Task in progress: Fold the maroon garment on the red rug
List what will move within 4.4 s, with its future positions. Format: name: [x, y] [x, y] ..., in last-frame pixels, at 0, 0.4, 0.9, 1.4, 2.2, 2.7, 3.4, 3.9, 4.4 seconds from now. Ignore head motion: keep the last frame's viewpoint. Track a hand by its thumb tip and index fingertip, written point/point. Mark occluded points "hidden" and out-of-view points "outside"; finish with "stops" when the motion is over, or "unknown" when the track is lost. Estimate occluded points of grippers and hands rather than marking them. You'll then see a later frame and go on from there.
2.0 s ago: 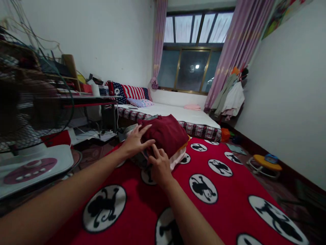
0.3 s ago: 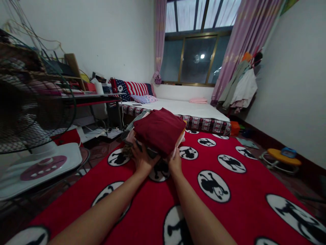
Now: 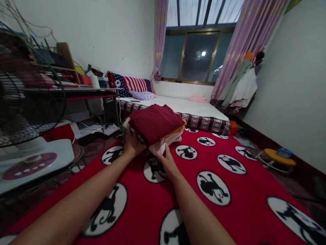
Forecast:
maroon sweatshirt: [156, 122] [153, 120] [154, 120] [160, 128] [165, 147] [166, 157] [212, 194] [217, 192] [188, 229]
stack of folded clothes: [154, 137] [152, 134] [150, 131] stops
left hand: [150, 144]/[137, 125] [144, 141]/[135, 126] [131, 118]/[129, 115] [175, 156]/[178, 161] [180, 182]/[180, 182] [201, 216]/[187, 220] [210, 223]/[202, 195] [199, 214]/[191, 205] [109, 139]/[122, 146]
right hand: [157, 153]/[163, 140] [155, 156]/[159, 147] [171, 202]/[168, 198] [218, 180]/[213, 176] [204, 185]/[203, 175] [198, 164]/[199, 161] [221, 178]/[240, 163] [289, 174]/[280, 179] outside

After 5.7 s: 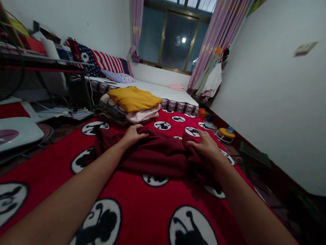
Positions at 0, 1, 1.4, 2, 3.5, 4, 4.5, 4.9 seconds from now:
maroon sweatshirt: [155, 154] [166, 172] [170, 128] [163, 134] [168, 153] [159, 174] [151, 172] [157, 172]
left hand: [150, 135]/[146, 132] [121, 184]/[132, 188] unknown
right hand: [188, 143]/[191, 133] [213, 188]/[213, 189] [222, 116]/[226, 111] [202, 167]/[195, 156] [232, 174]/[225, 176] [182, 167]/[176, 164] [172, 160]/[169, 161] [172, 160]/[168, 160]

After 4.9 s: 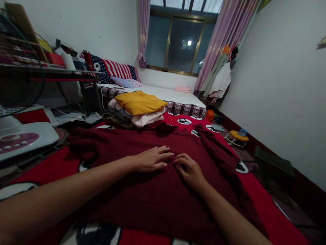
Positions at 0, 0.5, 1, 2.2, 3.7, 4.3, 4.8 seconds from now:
maroon sweatshirt: [160, 177] [160, 177] [167, 175] [168, 174] [161, 161] [172, 162] [187, 163]
left hand: [168, 165]/[175, 155] [163, 136]/[161, 130] [161, 135]/[159, 129] [163, 125]/[163, 126] [118, 130]/[113, 118] [158, 103]/[154, 100] [145, 190]/[149, 170]
right hand: [177, 165]/[173, 165] [182, 162]/[178, 159] [217, 146]/[213, 147] [192, 133]/[194, 131] [176, 157]/[173, 153] [181, 156]/[178, 151] [185, 156]/[184, 147]

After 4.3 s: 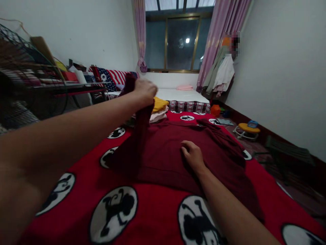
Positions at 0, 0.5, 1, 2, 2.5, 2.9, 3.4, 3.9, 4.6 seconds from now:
maroon sweatshirt: [176, 153] [190, 154] [186, 157] [195, 160] [199, 163] [190, 155] [196, 156] [194, 154] [198, 159]
left hand: [158, 103]/[154, 100] [153, 175]/[155, 160] [145, 159]/[154, 159] [174, 147]/[176, 143] [175, 149]/[177, 141] [175, 149]/[177, 141] stops
right hand: [183, 148]/[180, 144] [187, 148]/[186, 140] [183, 132]/[177, 130] [193, 124]/[200, 119] [209, 124]/[211, 122] [156, 131]/[160, 126] [174, 123]/[176, 124] [165, 116]/[167, 116] [189, 129]/[189, 127]

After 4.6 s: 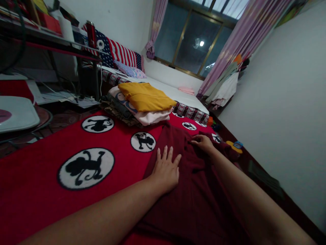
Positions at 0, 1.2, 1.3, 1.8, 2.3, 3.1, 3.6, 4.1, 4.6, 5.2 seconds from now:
maroon sweatshirt: [196, 180] [196, 183] [196, 183] [197, 186] [198, 190] [201, 191] [201, 188] [198, 188] [198, 188] [185, 186]
left hand: [179, 169]/[181, 155] [164, 148]/[160, 141] [162, 145]/[160, 139] [163, 139]/[162, 138] [156, 132]/[156, 132] [154, 140]/[157, 139] [173, 131]/[174, 127] [167, 129]/[169, 121] [173, 145]/[171, 137] [177, 149]/[173, 139]
right hand: [192, 141]/[192, 139] [180, 156]/[179, 153] [180, 156]/[178, 153] [162, 176]/[159, 173] [158, 170]/[155, 169] [140, 194]/[140, 193] [150, 179]/[149, 176] [150, 177]/[149, 175] [151, 172]/[150, 172] [214, 153]/[217, 150]

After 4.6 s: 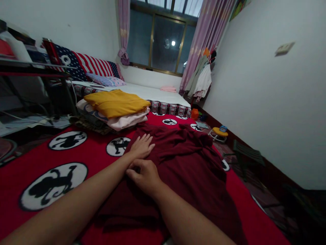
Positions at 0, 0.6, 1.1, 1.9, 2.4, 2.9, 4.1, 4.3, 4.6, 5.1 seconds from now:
maroon sweatshirt: [173, 174] [171, 177] [172, 175] [166, 179] [163, 175] [166, 175] [168, 174] [168, 175] [170, 175] [171, 172]
left hand: [152, 142]/[150, 135] [156, 144]/[153, 136] [156, 144]/[152, 136] [162, 123]/[159, 117] [119, 104]/[117, 100] [119, 98]/[119, 96] [143, 143]/[152, 144] [150, 149]/[158, 152] [153, 152]/[158, 155] [144, 140]/[148, 137]
right hand: [127, 171]/[126, 172] [190, 140]/[193, 136] [213, 136]/[212, 135] [154, 130]/[153, 124] [166, 132]/[167, 131] [140, 144]/[138, 139] [185, 131]/[182, 141] [189, 131]/[188, 133] [165, 137]/[164, 130] [155, 132]/[155, 131]

